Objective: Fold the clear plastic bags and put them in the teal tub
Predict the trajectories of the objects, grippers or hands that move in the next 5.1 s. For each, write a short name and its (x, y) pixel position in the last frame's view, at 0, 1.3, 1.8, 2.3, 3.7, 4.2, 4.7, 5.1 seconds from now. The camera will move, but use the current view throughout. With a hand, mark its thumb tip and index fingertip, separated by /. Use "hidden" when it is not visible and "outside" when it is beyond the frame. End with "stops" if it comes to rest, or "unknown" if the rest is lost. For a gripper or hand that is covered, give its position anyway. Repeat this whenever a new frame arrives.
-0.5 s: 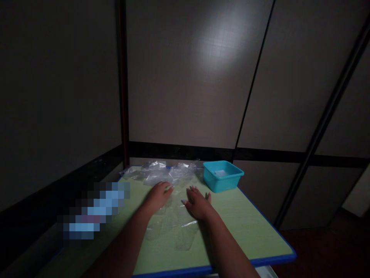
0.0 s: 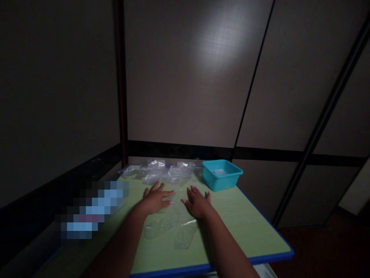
clear plastic bag: (175, 218) (178, 215) (181, 213) (178, 214) (176, 208) (179, 208) (174, 204) (175, 207)
left hand: (172, 202)/(173, 191) (179, 206)/(177, 189) (185, 219)/(184, 191) (187, 231)/(186, 195) (174, 223)/(177, 193) (176, 215)/(181, 198) (170, 198)/(173, 186) (172, 204)/(175, 189)
right hand: (184, 200)/(188, 188) (184, 196)/(185, 185) (198, 177)/(194, 176) unknown

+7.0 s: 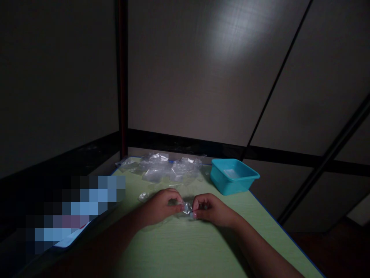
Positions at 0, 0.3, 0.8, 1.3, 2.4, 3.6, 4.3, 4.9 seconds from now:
left hand: (185, 208)/(184, 206) (183, 206)/(182, 208) (179, 195)/(177, 202) (175, 194)/(173, 200) (181, 211)/(184, 191) (180, 214)/(186, 194) (182, 217)/(188, 191) (179, 212)/(185, 188)
right hand: (193, 217)/(195, 215) (194, 209)/(195, 215) (196, 219)/(199, 217) (194, 212)/(198, 216) (190, 208)/(184, 188) (191, 216)/(187, 190) (197, 223)/(192, 188) (206, 230)/(196, 191)

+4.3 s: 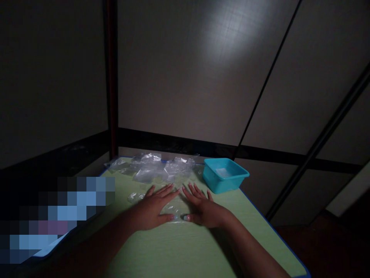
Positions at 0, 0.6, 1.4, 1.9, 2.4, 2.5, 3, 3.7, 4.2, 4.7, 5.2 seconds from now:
clear plastic bag: (175, 207) (177, 209) (172, 209) (171, 213) (170, 215) (170, 215) (171, 214) (175, 214) stops
left hand: (173, 217)/(180, 191) (171, 212)/(177, 188) (164, 205)/(168, 181) (169, 201)/(171, 181) (162, 204)/(171, 187) (162, 201)/(170, 185) (168, 205)/(173, 187) (169, 207)/(175, 193) (168, 212)/(166, 207) (166, 210)/(164, 202) (163, 208)/(163, 194)
right hand: (188, 223)/(184, 188) (197, 229)/(189, 190) (182, 226)/(180, 192) (182, 215)/(180, 190) (183, 233)/(179, 195) (184, 234)/(179, 195) (185, 221)/(183, 191) (195, 187)/(192, 187) (202, 191)/(200, 191) (200, 193)/(199, 191) (201, 194)/(200, 195)

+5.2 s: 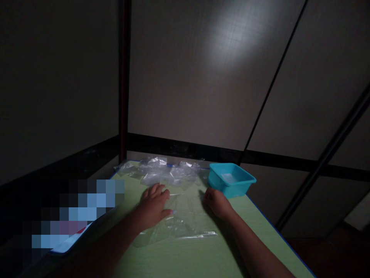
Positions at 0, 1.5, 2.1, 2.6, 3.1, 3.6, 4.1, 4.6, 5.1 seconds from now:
clear plastic bag: (182, 217) (181, 216) (182, 216) (183, 214) (182, 209) (184, 208) (190, 211) (187, 211) (185, 213)
left hand: (169, 212)/(170, 198) (170, 208)/(179, 188) (175, 211)/(180, 187) (182, 215)/(185, 202) (179, 221)/(191, 209) unknown
right hand: (207, 198)/(206, 199) (213, 274)/(187, 244) (208, 277)/(183, 236) (206, 262)/(185, 235) unknown

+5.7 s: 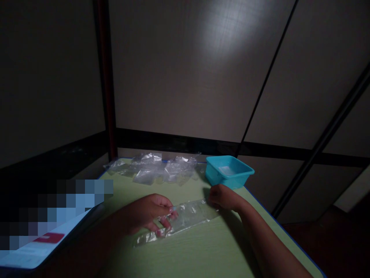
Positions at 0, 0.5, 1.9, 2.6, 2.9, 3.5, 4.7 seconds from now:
clear plastic bag: (180, 219) (180, 218) (183, 215) (184, 213) (182, 211) (179, 209) (177, 207)
left hand: (176, 209)/(176, 214) (175, 210)/(174, 212) (186, 236)/(197, 213) (184, 247)/(196, 219) (184, 251)/(194, 217) (184, 259)/(194, 218) (178, 245)/(189, 216)
right hand: (212, 200)/(213, 204) (213, 200)/(213, 204) (211, 197)/(211, 199) (209, 195)/(210, 195) (211, 189)/(212, 190) (191, 203)/(185, 189) (190, 199)/(186, 185)

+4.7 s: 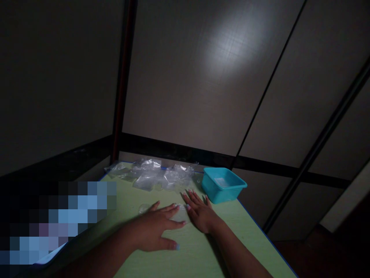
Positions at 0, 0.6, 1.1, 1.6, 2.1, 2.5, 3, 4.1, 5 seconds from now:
left hand: (175, 251)/(187, 223) (177, 230)/(181, 205) (187, 223)/(187, 199) (185, 226)/(180, 204) (179, 222)/(172, 201) (174, 218)/(166, 197) (181, 228)/(181, 205) (175, 220)/(180, 199) (175, 223)/(176, 201)
right hand: (188, 207)/(184, 194) (188, 206)/(186, 189) (178, 216)/(177, 196) (180, 211)/(177, 197) (188, 205)/(188, 193) (187, 206)/(188, 192) (187, 204)/(187, 190) (189, 205)/(186, 191) (184, 213)/(182, 195)

